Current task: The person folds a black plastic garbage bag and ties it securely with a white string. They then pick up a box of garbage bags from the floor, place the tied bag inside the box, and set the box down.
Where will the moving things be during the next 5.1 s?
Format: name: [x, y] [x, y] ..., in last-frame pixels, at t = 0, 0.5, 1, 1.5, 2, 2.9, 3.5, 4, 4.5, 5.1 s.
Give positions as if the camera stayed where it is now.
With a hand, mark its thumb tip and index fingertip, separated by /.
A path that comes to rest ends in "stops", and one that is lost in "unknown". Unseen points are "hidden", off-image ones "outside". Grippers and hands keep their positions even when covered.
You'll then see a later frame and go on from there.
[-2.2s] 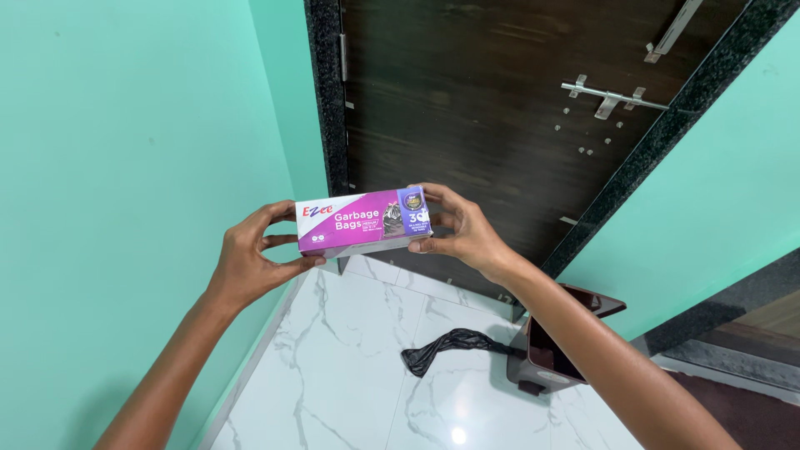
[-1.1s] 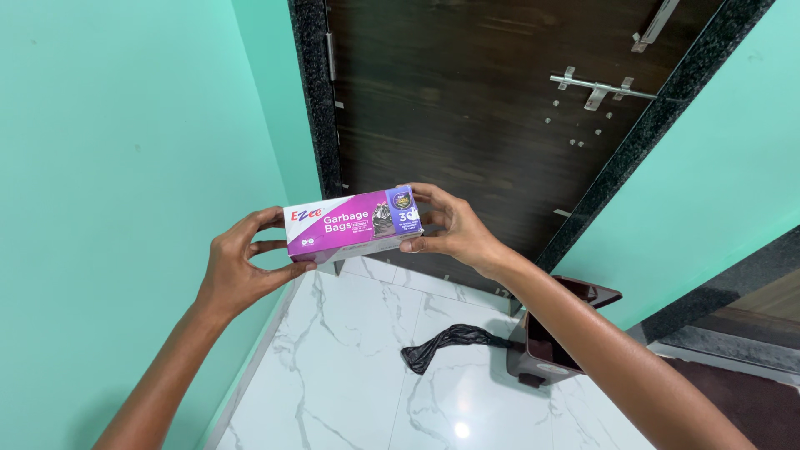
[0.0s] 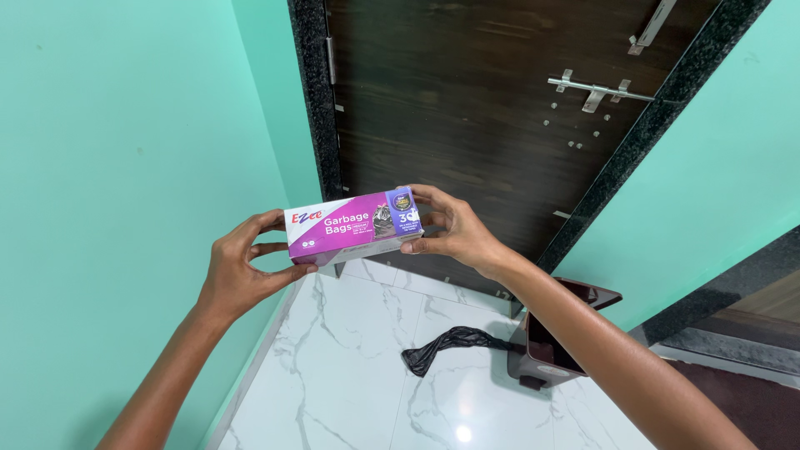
purple and white garbage bag box: [354, 225] [355, 224] [358, 223] [358, 223] [358, 226] [321, 247] [277, 314] [272, 345] [269, 398] [244, 425]
left hand: [312, 268]/[290, 214] [312, 266]/[292, 212] [313, 263]/[295, 209] [315, 262]/[297, 209] [315, 267]/[296, 213] [283, 291]/[258, 243] [246, 359]/[213, 316] [244, 387]/[210, 353] [255, 444]/[220, 417] outside/[209, 449]
right hand: [406, 254]/[404, 192] [407, 252]/[404, 191] [408, 249]/[405, 189] [408, 251]/[406, 190] [408, 253]/[404, 193] [372, 269]/[366, 212] [327, 319]/[316, 268] [326, 351]/[308, 309] [312, 389]/[292, 353] [279, 414]/[259, 385]

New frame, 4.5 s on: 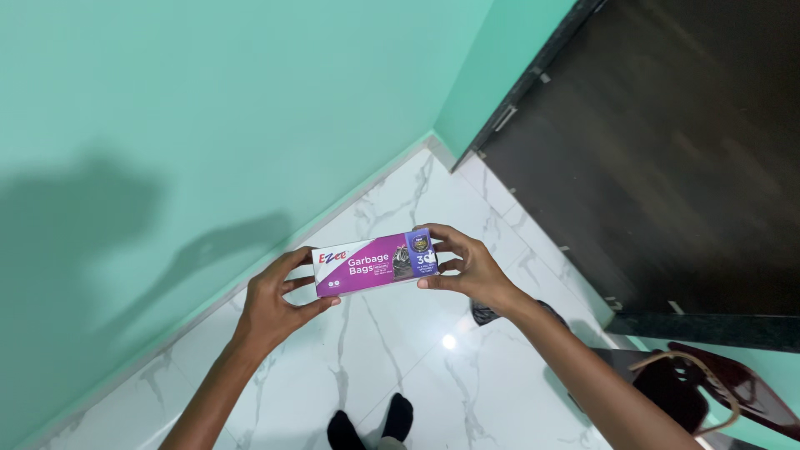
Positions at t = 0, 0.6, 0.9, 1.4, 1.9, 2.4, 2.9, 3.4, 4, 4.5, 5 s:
purple and white garbage bag box: [374, 262] [327, 264] [313, 279] [297, 293] [294, 289] [291, 290] [290, 288] [289, 291] [318, 294] stops
left hand: [336, 296]/[316, 243] [300, 287]/[285, 250] [291, 298]/[274, 271] [279, 319]/[261, 295] [279, 315]/[260, 294] [278, 317]/[258, 298] [278, 315]/[259, 295] [278, 315]/[259, 298] [280, 324]/[248, 296] [291, 332]/[278, 299] [298, 336]/[284, 303]
right hand: [420, 284]/[418, 229] [361, 268]/[356, 226] [340, 278]/[332, 246] [322, 293]/[311, 265] [320, 287]/[308, 262] [316, 288]/[304, 265] [315, 288]/[305, 263] [314, 291]/[303, 266] [310, 297]/[301, 262] [308, 313]/[293, 288] [316, 314]/[297, 289]

